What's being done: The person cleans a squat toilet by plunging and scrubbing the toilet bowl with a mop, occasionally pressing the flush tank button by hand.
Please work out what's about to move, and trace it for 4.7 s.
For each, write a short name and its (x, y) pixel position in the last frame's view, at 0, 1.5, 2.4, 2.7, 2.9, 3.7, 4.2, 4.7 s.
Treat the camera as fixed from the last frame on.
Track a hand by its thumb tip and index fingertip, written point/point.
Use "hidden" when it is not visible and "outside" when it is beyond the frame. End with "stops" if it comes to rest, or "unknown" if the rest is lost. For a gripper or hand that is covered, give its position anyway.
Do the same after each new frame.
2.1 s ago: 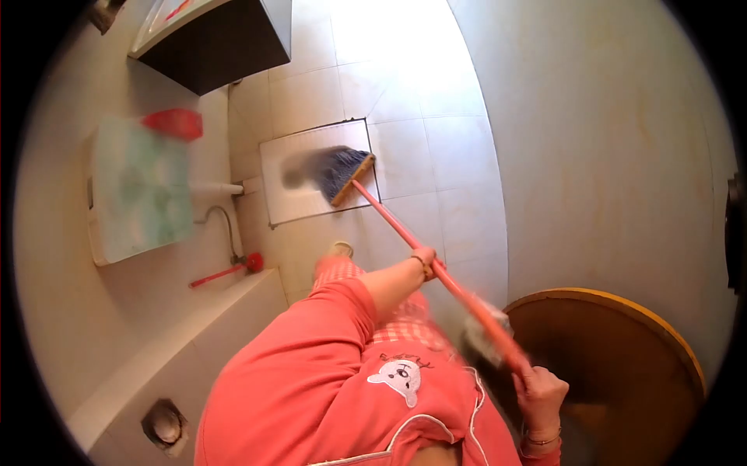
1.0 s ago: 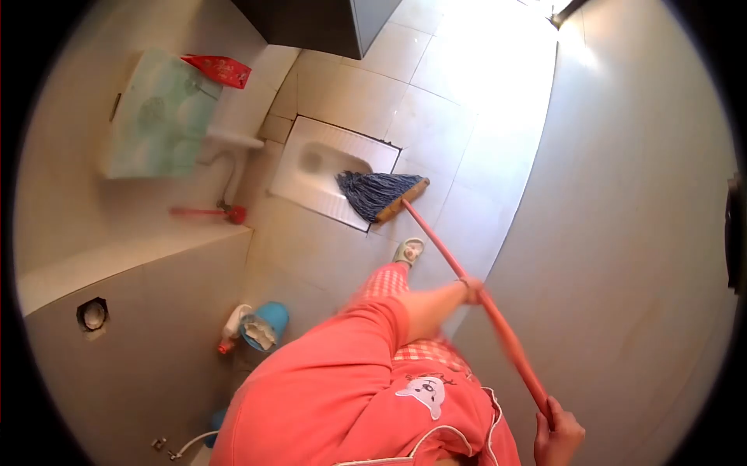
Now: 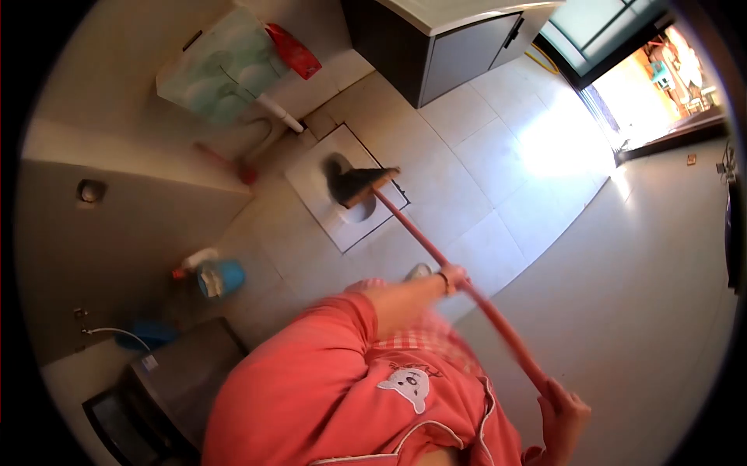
string mop with red handle: (409, 225) (309, 201) (387, 158) (463, 144) (503, 143) (541, 101) (527, 117) (534, 120)
left hand: (465, 271)/(462, 268) (341, 211)/(343, 213) (458, 195)/(459, 196) (504, 187)/(508, 190) (531, 178)/(530, 180) (548, 137)/(545, 138) (538, 155)/(537, 156) (559, 158)/(561, 158)
right hand: (545, 401)/(554, 384) (423, 256)/(406, 236) (626, 245)/(620, 198) (653, 200)/(646, 171) (618, 168)/(618, 157) (606, 113)/(602, 106) (601, 140)/(589, 131) (611, 147)/(599, 140)

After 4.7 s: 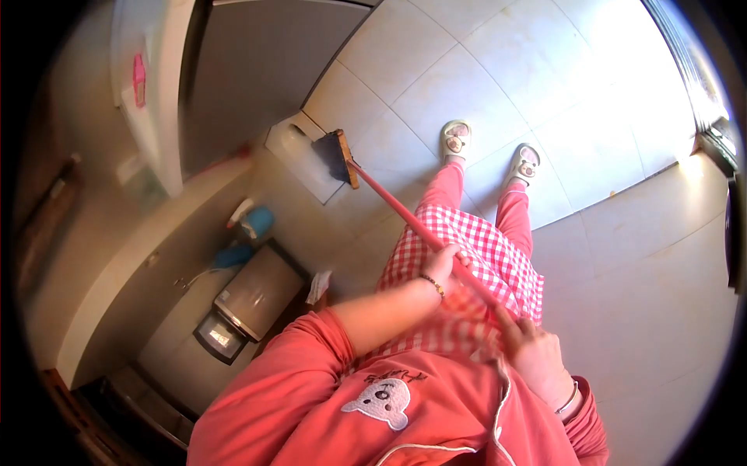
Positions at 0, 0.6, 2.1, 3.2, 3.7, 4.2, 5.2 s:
string mop with red handle: (392, 203) (401, 194) (394, 367) (390, 305) (341, 306) (289, 353) (240, 309)
left hand: (460, 247)/(459, 252) (459, 233)/(458, 240) (458, 283)/(466, 278) (457, 302)/(455, 291) (401, 312)/(391, 294) (301, 341)/(303, 345) (261, 275)/(265, 272)
right hand: (513, 339)/(501, 310) (517, 324)/(507, 295) unknown

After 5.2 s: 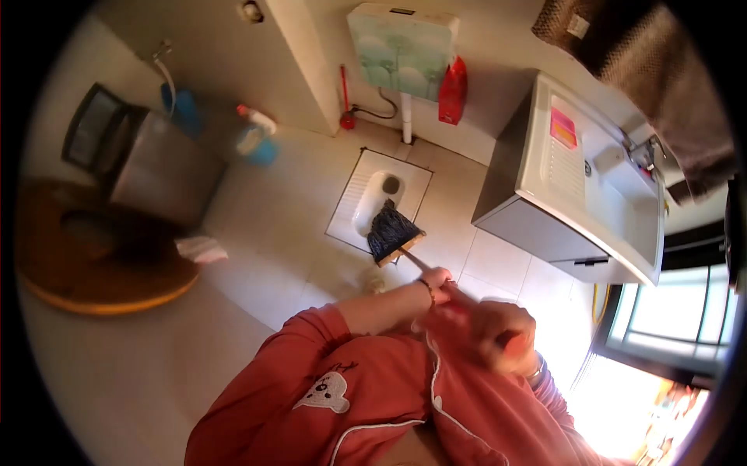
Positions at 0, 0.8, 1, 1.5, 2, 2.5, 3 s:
string mop with red handle: (418, 262) (420, 209) (411, 174) (399, 117) (394, 106) (394, 104) (395, 194)
left hand: (452, 275)/(451, 276) (438, 246)/(437, 250) (415, 141)/(413, 140) (401, 26)/(399, 11) (402, 26)/(402, 13) (409, 38)/(407, 17) (392, 216)/(384, 216)
right hand: (478, 343)/(489, 341) (461, 309)/(466, 313) (459, 287)/(459, 289) (412, 192)/(407, 191) (406, 145)/(406, 157) (369, 155)/(372, 150) (324, 196)/(342, 225)

